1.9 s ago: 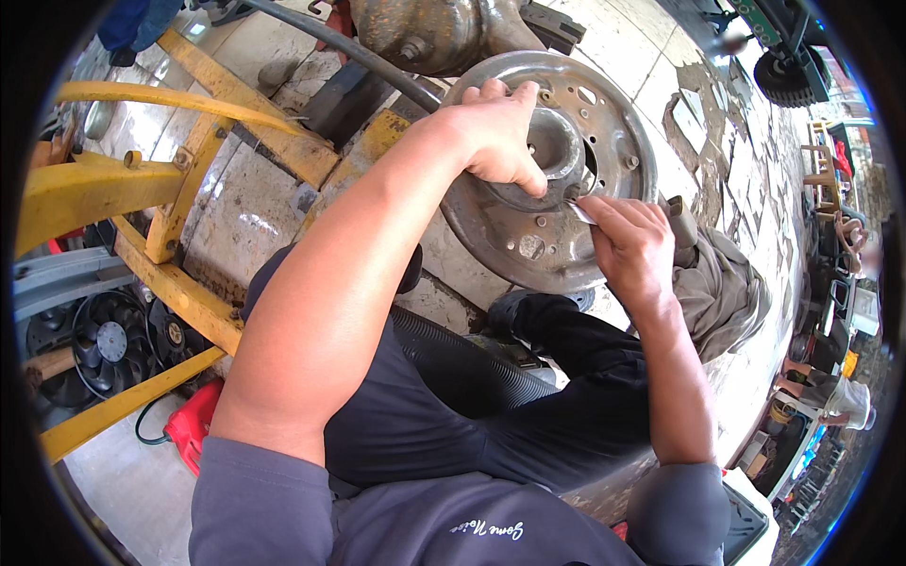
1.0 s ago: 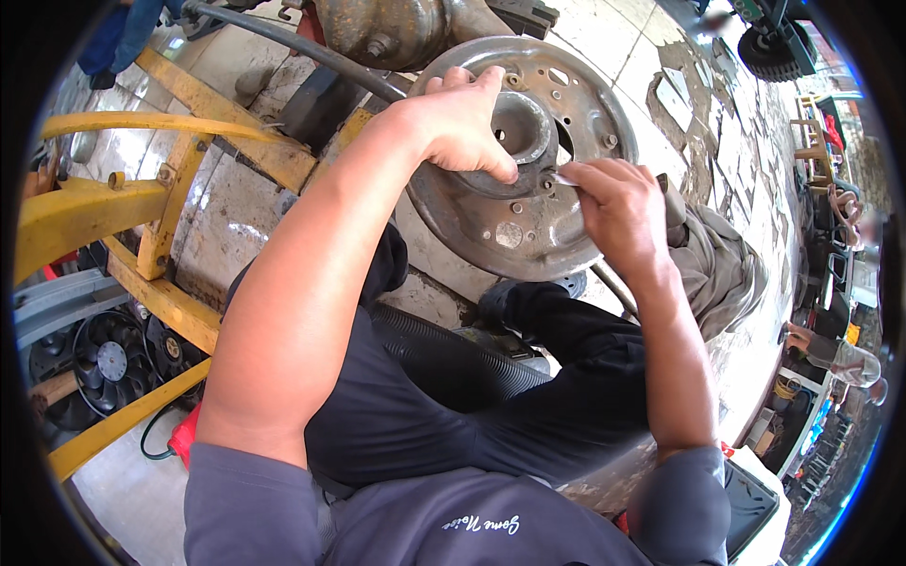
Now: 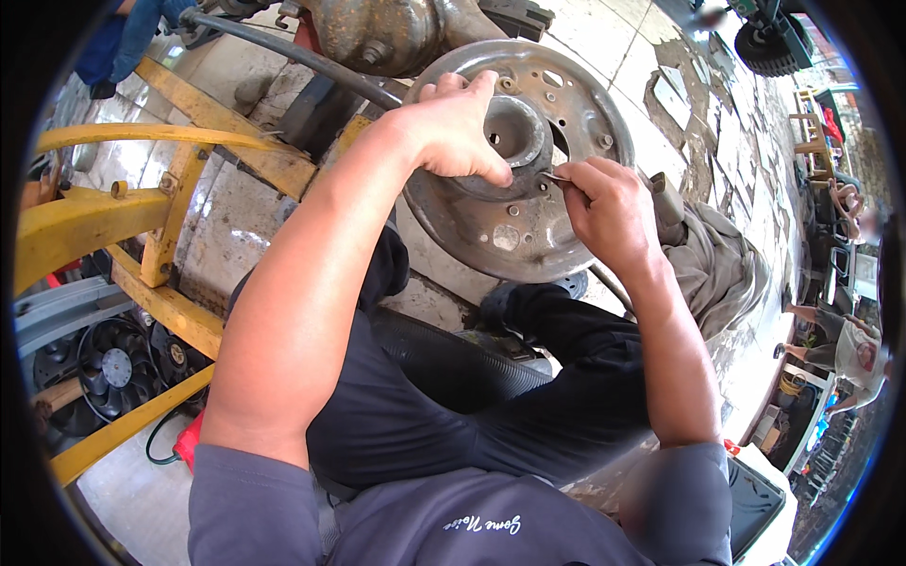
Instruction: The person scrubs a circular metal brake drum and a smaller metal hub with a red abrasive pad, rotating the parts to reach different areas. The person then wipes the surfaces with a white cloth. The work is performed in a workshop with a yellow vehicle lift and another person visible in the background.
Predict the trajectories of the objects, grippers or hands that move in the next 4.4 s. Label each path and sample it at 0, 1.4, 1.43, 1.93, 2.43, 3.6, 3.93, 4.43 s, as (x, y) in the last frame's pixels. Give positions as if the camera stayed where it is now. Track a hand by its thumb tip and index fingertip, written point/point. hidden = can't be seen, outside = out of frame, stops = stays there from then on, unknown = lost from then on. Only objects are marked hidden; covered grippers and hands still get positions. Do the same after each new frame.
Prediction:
red sandpaper with white backing: (556, 178) (557, 180) (559, 181) (562, 183) (568, 191) (566, 223) (570, 215) (571, 223)
right hand: (573, 182)/(563, 173) (570, 182)/(558, 178) (568, 181)/(557, 177) (568, 186)/(556, 178) (569, 190)/(562, 186) (565, 209)/(567, 208) (566, 202)/(563, 197) (570, 206)/(569, 203)

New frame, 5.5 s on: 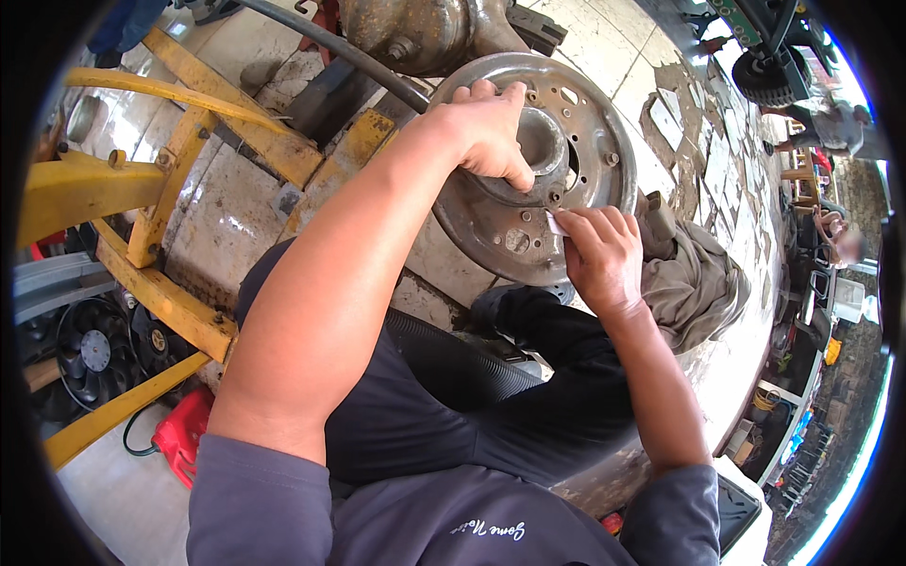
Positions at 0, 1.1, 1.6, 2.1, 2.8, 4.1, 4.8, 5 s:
small dark metal hub with triangular flange: (521, 151) (523, 151) (526, 150) (520, 153) (510, 146) (504, 161) stops
red sandpaper with white backing: (558, 224) (568, 207) (565, 206) (562, 217) (571, 229) (573, 212) (563, 215) (558, 232)
left hand: (522, 188)/(509, 84) (523, 187)/(508, 85) (527, 187)/(512, 90) (518, 185)/(511, 83) (511, 187)/(501, 82) (523, 204)/(457, 116) (492, 209)/(502, 103) (497, 207)/(502, 102)
right hand: (572, 233)/(564, 219) (570, 196)/(572, 200) (568, 199)/(567, 200) (563, 207)/(562, 210) (572, 223)/(572, 220) (581, 202)/(579, 205) (573, 208)/(565, 207) (567, 218)/(561, 216)

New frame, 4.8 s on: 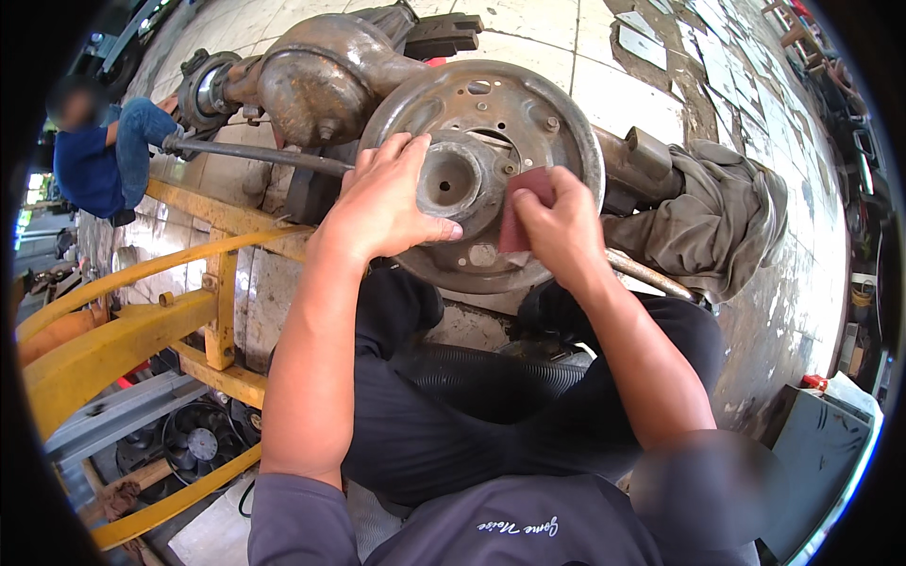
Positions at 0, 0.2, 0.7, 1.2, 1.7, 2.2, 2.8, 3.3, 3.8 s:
red sandpaper with white backing: (524, 207) (525, 226) (491, 141) (508, 148) (516, 163) (519, 215) (512, 232) (515, 251) (508, 247)
left hand: (449, 235)/(416, 135) (447, 233)/(414, 134) (450, 230)/(427, 142) (444, 229)/(431, 139) (439, 230)/(433, 139) (434, 232)/(431, 140) (439, 228)/(433, 138) (438, 228)/(433, 137) (397, 208)/(419, 124)
right hand: (526, 196)/(525, 197) (524, 209)/(525, 207) (484, 144)/(495, 138) (503, 146)/(512, 142) (515, 161)/(518, 157) (517, 208)/(519, 205) (512, 218)/(514, 210) (510, 236)/(513, 229) (515, 234)/(509, 225)

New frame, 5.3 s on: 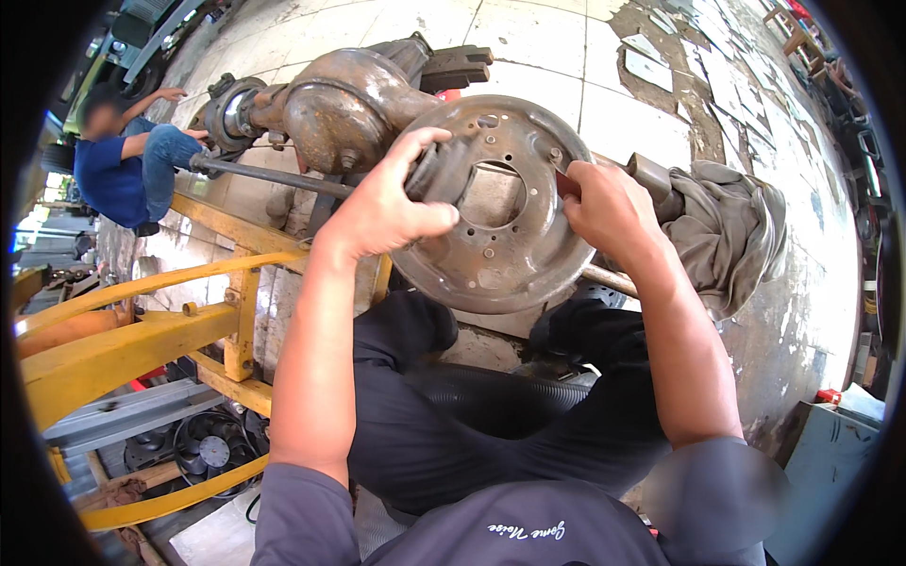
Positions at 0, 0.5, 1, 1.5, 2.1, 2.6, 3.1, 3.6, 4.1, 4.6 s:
small dark metal hub with triangular flange: (442, 175) (460, 218) (464, 220) (471, 227) (459, 212) (461, 215) (461, 209) (434, 166) (425, 157) (415, 157)
red sandpaper with white backing: (568, 185) (563, 172) (516, 184) (530, 173) (485, 230) (520, 207) (492, 211) (521, 225) (490, 236) (481, 245)
left hand: (447, 219)/(450, 139) (442, 191)/(473, 185) (447, 205)/(467, 170) (460, 221)/(476, 172) (442, 167)/(471, 185) (448, 179)/(474, 188) (451, 150)/(484, 181) (415, 155)/(428, 128) (381, 143)/(418, 115) (371, 157)/(396, 122)
right hand: (574, 197)/(576, 192) (568, 179)/(566, 173) (518, 187)/(520, 181) (531, 182)/(525, 171) (491, 232)/(488, 223) (521, 218)/(520, 212) (489, 228)/(493, 216) (514, 228)/(524, 221) (480, 212)/(475, 209) (470, 217)/(466, 215)

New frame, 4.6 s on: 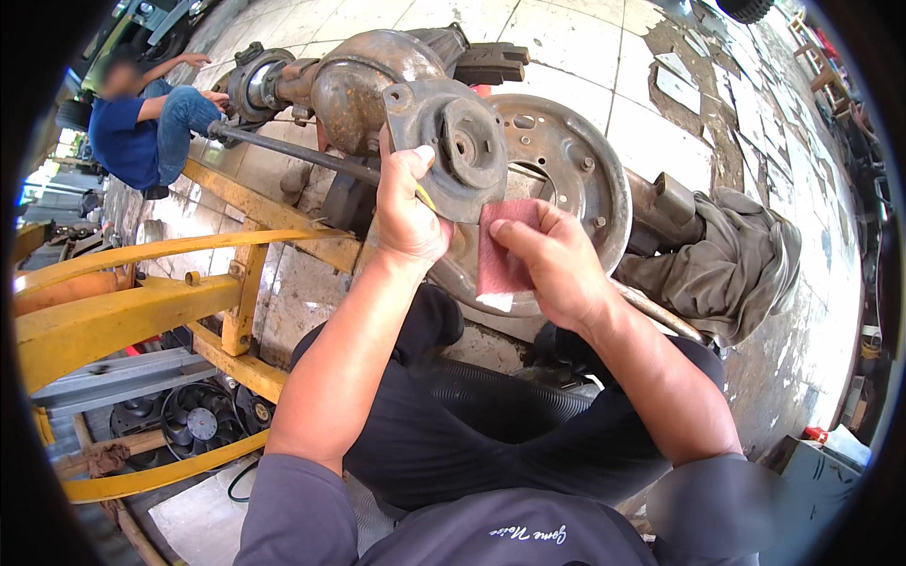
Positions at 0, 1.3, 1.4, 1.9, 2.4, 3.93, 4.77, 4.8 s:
small dark metal hub with triangular flange: (452, 149) (430, 148) (431, 150) (429, 156) (429, 154) (429, 152) (435, 153) (437, 158)
red sandpaper with white backing: (507, 246) (526, 192) (531, 195) (495, 185) (497, 197) (493, 208) stops
left hand: (407, 142)/(435, 110) (386, 132)/(423, 105) (387, 132)/(426, 109) (393, 138)/(416, 120) (399, 143)/(399, 118) (384, 143)/(406, 114) (400, 151)/(411, 118) (402, 154)/(409, 119)
right hand: (500, 216)/(495, 214) (524, 203)/(537, 187) (527, 201)/(543, 185) (513, 233)/(494, 184) (508, 242)/(493, 185) (511, 260)/(490, 197) stops

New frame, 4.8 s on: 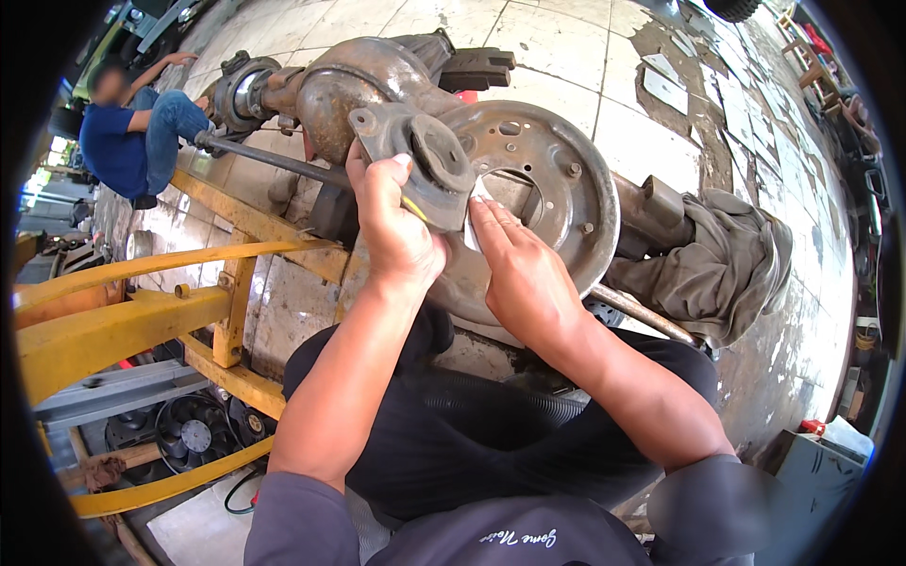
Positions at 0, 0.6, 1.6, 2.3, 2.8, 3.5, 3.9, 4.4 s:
small dark metal hub with triangular flange: (422, 164) (422, 164) (405, 148) (406, 152) (399, 144) (403, 148) (415, 147) (439, 155)
red sandpaper with white backing: (480, 214) (479, 211) (520, 182) (497, 192) (529, 240) (535, 207) (533, 214) (509, 228)
left hand: (386, 161)/(394, 126) (382, 154)/(399, 124) (337, 148)/(383, 104) (345, 150)/(387, 113) (328, 148)/(369, 102) (331, 147)/(379, 99) (347, 146)/(396, 100) (383, 149)/(430, 117)
right hand: (495, 264)/(477, 204) (493, 254)/(480, 198) (538, 238)/(517, 172) (514, 237)/(486, 183) (531, 269)/(522, 256) (527, 216)/(532, 182) (515, 227)/(509, 207) (518, 232)/(498, 211)

